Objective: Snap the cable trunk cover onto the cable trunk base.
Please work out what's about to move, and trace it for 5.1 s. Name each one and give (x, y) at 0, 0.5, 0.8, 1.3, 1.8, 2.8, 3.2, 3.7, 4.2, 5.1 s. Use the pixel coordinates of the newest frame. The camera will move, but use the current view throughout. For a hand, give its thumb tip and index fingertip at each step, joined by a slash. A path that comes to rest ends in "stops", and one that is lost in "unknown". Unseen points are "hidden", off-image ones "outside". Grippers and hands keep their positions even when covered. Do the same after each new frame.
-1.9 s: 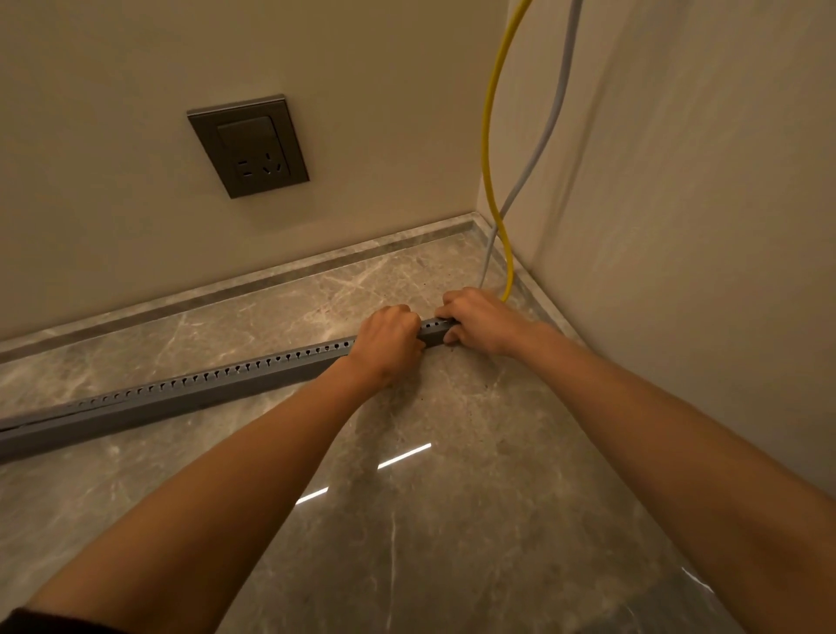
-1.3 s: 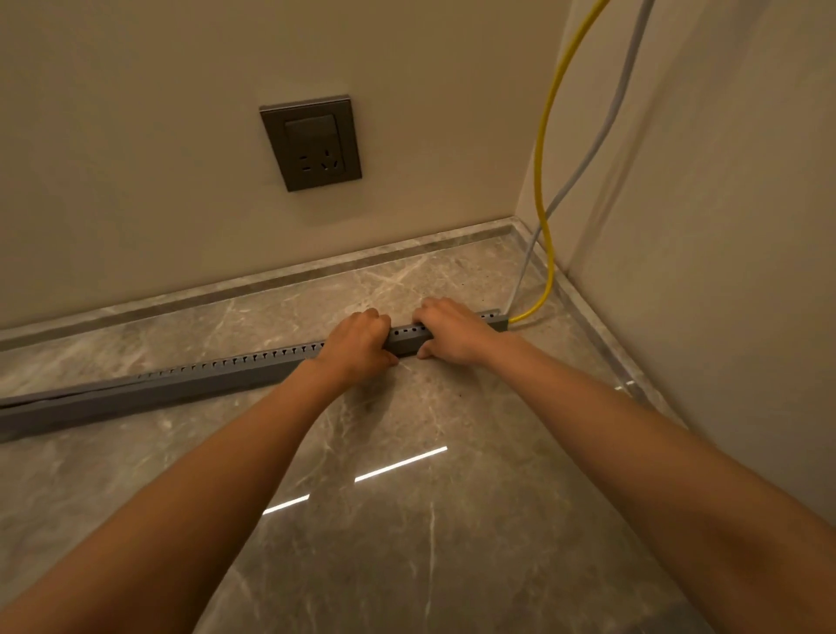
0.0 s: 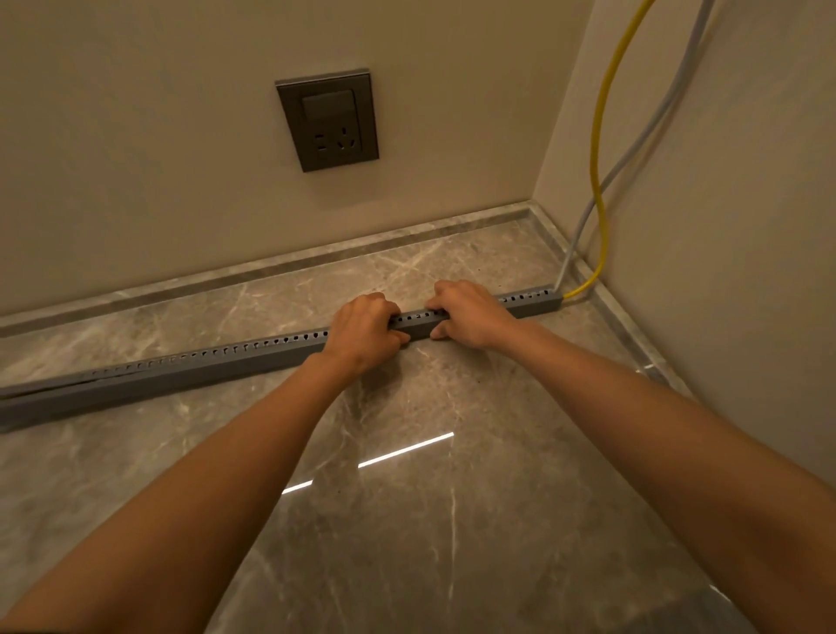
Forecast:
gray slotted cable trunk base: (268, 344) (230, 348) (235, 347) (216, 349) (202, 352) (200, 355) (171, 362) (162, 363) (87, 383) (130, 372)
smooth gray cable trunk cover: (268, 359) (224, 365) (234, 364) (212, 368) (195, 371) (216, 367) (174, 376) (165, 380) (87, 398) (132, 387)
left hand: (405, 328)/(397, 315) (338, 348)/(325, 326) (356, 342)/(342, 322) (316, 347)/(308, 329) (301, 349)/(302, 326) (204, 370)/(204, 350) (159, 375)/(165, 358) (133, 386)/(140, 361) (60, 400)/(67, 382) outside
right hand: (428, 328)/(428, 312) (360, 341)/(365, 315) (374, 335)/(378, 312) (340, 344)/(344, 320) (331, 343)/(339, 322) (249, 367)/(266, 346) (175, 378)/(193, 356) (175, 379)/(198, 358) (97, 400)/(118, 375) (1, 416)/(30, 397)

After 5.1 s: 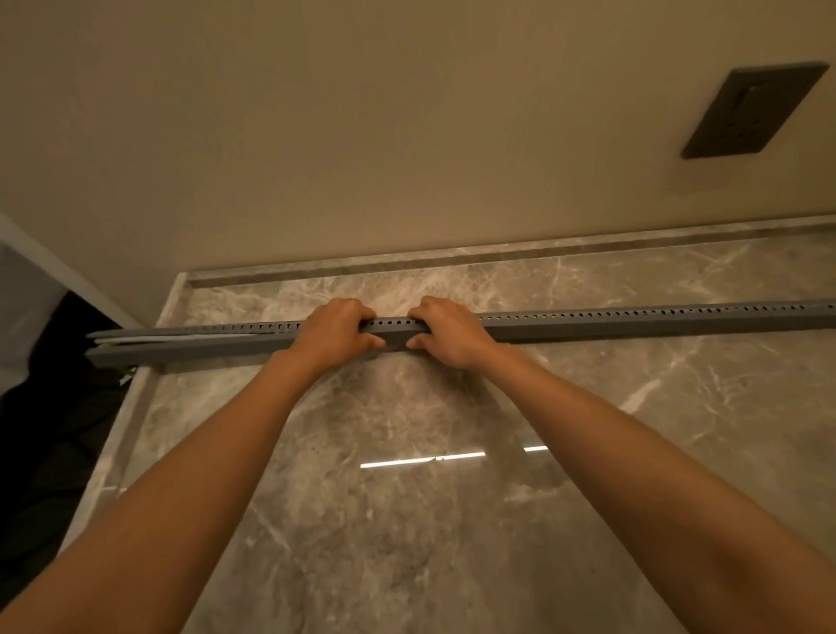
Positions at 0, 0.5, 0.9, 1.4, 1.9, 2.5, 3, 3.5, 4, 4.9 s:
gray slotted cable trunk base: (503, 319) (495, 317) (457, 318) (448, 321) (422, 321) (380, 321) (363, 322) (344, 322) (383, 323) (548, 324)
smooth gray cable trunk cover: (503, 332) (494, 332) (456, 333) (447, 335) (422, 336) (381, 336) (364, 337) (345, 337) (383, 337) (550, 309)
left hand: (385, 337)/(375, 326) (376, 336)/(367, 333) (315, 333)/(314, 327) (304, 339)/(304, 331) (268, 338)/(263, 330) (204, 343)/(207, 331) (176, 344)/(181, 324) (138, 342)/(143, 325) (221, 342)/(232, 313) (536, 315)/(529, 301)
right hand: (404, 336)/(411, 325) (393, 339)/(408, 328) (330, 339)/(346, 334) (331, 341)/(347, 334) (283, 343)/(299, 336) (216, 345)/(232, 338) (215, 343)/(234, 335) (169, 343)/(195, 336) (275, 341)/(273, 317) (648, 316)/(644, 298)

